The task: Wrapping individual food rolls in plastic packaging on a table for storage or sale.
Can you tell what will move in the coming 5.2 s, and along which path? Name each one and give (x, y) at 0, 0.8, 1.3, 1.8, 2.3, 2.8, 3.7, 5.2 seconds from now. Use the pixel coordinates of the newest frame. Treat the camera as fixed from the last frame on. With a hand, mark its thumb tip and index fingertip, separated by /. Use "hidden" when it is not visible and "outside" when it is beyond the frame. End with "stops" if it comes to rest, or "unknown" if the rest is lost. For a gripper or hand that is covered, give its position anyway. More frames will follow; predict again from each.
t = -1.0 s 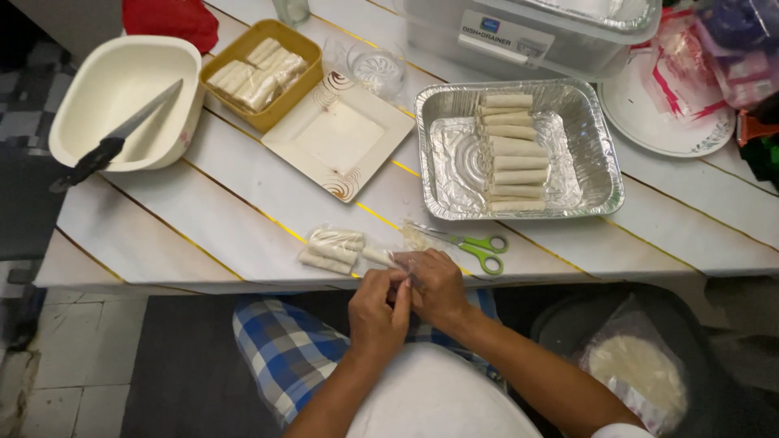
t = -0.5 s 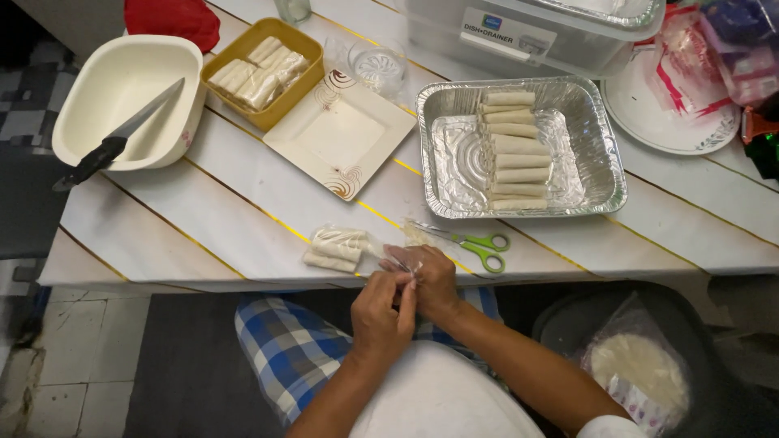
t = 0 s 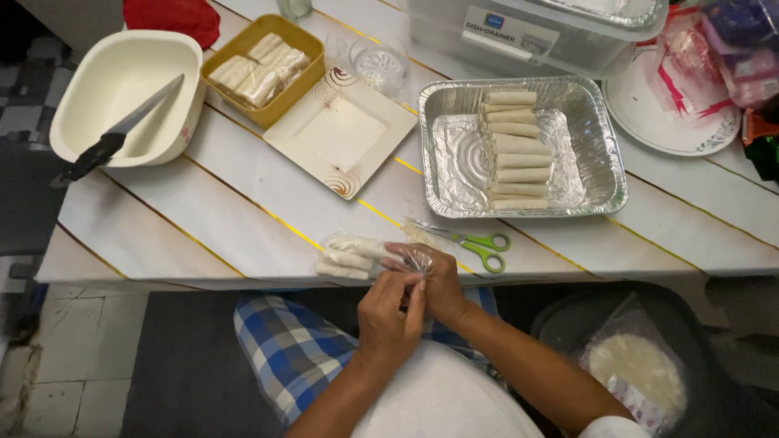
clear plastic bag of spring rolls: (358, 257) (358, 260) (356, 254) (355, 255) (350, 255) (353, 264) (352, 278) (336, 277)
left hand: (417, 282)/(419, 279) (423, 286)/(428, 285) (420, 277)/(419, 274) (422, 283)/(423, 279) (306, 273)/(293, 271) (318, 281)/(323, 289) (311, 283)/(325, 284) (297, 275)/(335, 258)
right hand: (394, 266)/(391, 249) (404, 288)/(394, 257) (391, 270)/(388, 246) (394, 278)/(386, 246) (367, 250)/(361, 233) (365, 247)/(363, 234) (356, 273)/(355, 257) (315, 254)/(303, 253)

